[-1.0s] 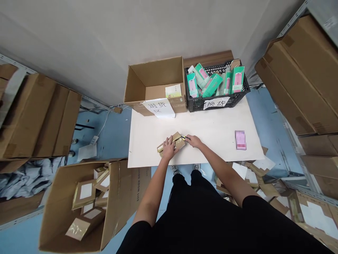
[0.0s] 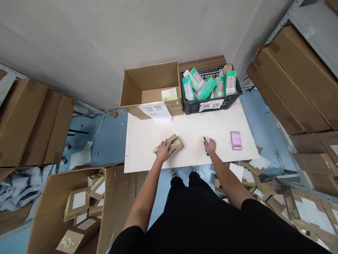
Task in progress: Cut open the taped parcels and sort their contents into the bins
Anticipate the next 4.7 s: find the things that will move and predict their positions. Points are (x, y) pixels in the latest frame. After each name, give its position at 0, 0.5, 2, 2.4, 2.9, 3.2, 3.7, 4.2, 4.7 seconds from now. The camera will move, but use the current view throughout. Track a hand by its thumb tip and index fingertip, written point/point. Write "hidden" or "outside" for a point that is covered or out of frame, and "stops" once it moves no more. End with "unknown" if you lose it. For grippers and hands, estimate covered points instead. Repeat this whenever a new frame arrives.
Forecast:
small taped cardboard parcel: (170, 146) (163, 146) (164, 147) (161, 146) (161, 146) (163, 145) (161, 144) (150, 143) (146, 145)
green and white product box: hidden hidden (166, 146) (162, 146) (162, 142) (161, 140) (158, 143) (172, 139) (180, 141)
left hand: (173, 148)/(171, 142) (155, 148)/(155, 137) (161, 160)/(162, 159) (160, 159)/(162, 158) (162, 159)/(162, 147) (162, 159)/(163, 147) (161, 157)/(162, 156) (150, 155)/(151, 153) (169, 147)/(171, 139)
right hand: (206, 141)/(207, 140) (168, 144)/(173, 137) (166, 157)/(161, 144) (165, 151)/(162, 140) (165, 145)/(162, 138) (158, 145)/(160, 136) (156, 146)/(157, 138) (175, 141)/(174, 132) (184, 147)/(185, 137)

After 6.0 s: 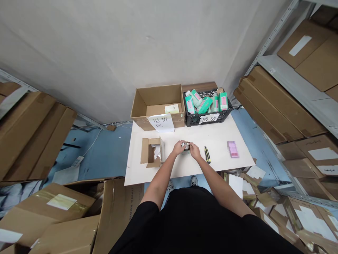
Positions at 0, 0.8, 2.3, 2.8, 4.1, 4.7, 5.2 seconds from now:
green and white product box: (186, 147) (186, 150) (184, 154) (184, 154) (184, 145) (187, 147) (188, 142)
white bottle: hidden (187, 144) (182, 123) (186, 129) hidden hidden hidden
left hand: (184, 146)/(186, 142) (186, 154)/(185, 143) (185, 121)/(169, 99) (188, 129)/(185, 113) (184, 148)/(182, 141) (184, 152)/(185, 147) (187, 142)/(184, 137)
right hand: (191, 147)/(188, 144) (187, 143)/(191, 136) (177, 141)/(192, 116) (183, 143)/(194, 122) (187, 146)/(187, 147) (188, 151)/(189, 148) (190, 141)/(191, 138)

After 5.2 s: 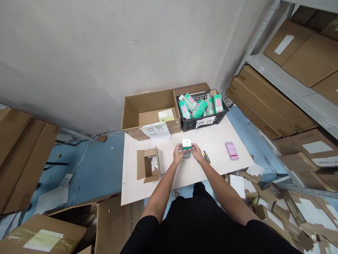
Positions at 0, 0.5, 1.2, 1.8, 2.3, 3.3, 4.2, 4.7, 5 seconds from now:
small taped cardboard parcel: (151, 164) (151, 164) (151, 164) (161, 164) (239, 166) hidden hidden hidden hidden
green and white product box: (186, 148) (207, 99) (213, 102) stops
left hand: (185, 149)/(182, 144) (209, 97)/(204, 91) (161, 139)/(159, 132) (160, 179)/(160, 177) (229, 183)/(230, 181) (226, 200)/(228, 187) outside outside outside
right hand: (189, 148)/(190, 145) (214, 95)/(214, 93) (174, 131)/(171, 123) (167, 179)/(166, 176) (239, 188)/(238, 186) (233, 191)/(231, 179) outside outside outside

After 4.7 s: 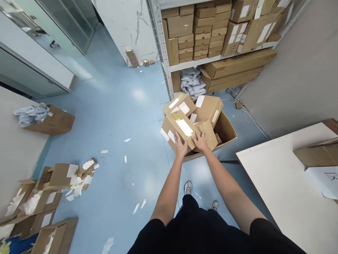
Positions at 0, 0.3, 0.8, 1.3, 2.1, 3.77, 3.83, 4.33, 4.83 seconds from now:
long taped cardboard parcel with white label: (182, 128) (178, 131) (176, 131) (256, 118) (305, 185) (320, 211) (320, 210) (324, 213) (323, 213)
left hand: (189, 140)/(178, 132) (185, 146)/(180, 137) (182, 148)/(173, 135) (251, 155)/(255, 134) (302, 197)/(305, 185) (328, 219)/(330, 190) (327, 219)/(330, 190) (329, 219)/(331, 192) (329, 216)/(332, 192)
right hand: (191, 137)/(196, 131) (192, 144)/(194, 132) (188, 142)/(187, 130) (264, 153)/(274, 140) (306, 218)/(307, 208) unknown

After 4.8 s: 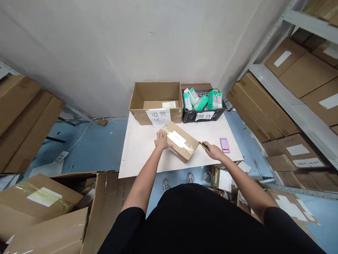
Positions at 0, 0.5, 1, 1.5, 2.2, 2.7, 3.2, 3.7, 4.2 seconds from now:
yellow and black utility knife: (204, 147) (197, 128) (204, 143) (205, 148) (197, 126) (194, 134) (198, 126) (211, 135) (207, 141)
left hand: (176, 146)/(166, 132) (181, 149)/(169, 141) (185, 149)/(180, 139) (185, 150)/(181, 140) (173, 144)/(169, 142) (172, 155)/(184, 141) (192, 153)/(183, 137) (193, 149)/(182, 136) (192, 148)/(187, 135)
right hand: (203, 150)/(202, 144) (188, 136)/(196, 126) (200, 138)/(201, 140) (199, 144)/(202, 146) (190, 129)/(197, 126) (188, 141)/(194, 135) (196, 125)/(196, 124) (210, 136)/(208, 131) (204, 137)/(203, 134)

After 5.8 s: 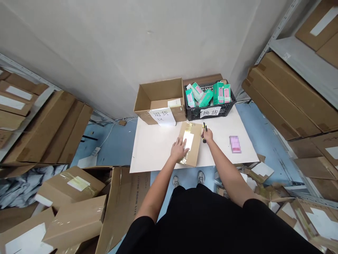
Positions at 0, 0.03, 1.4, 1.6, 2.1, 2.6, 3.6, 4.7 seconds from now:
yellow and black utility knife: (205, 134) (205, 134) hidden (168, 137) (158, 129) (176, 147) (195, 124) (202, 139)
long taped cardboard parcel with white label: (189, 143) (188, 144) (165, 142) (166, 143) (163, 146) (165, 142) (175, 139) (174, 139)
left hand: (187, 148)/(184, 139) (187, 148)/(185, 139) (153, 142)/(150, 135) (164, 143)/(156, 132) (163, 145)/(156, 132) (162, 144)/(156, 132) (176, 148)/(167, 143) (175, 147)/(173, 136)

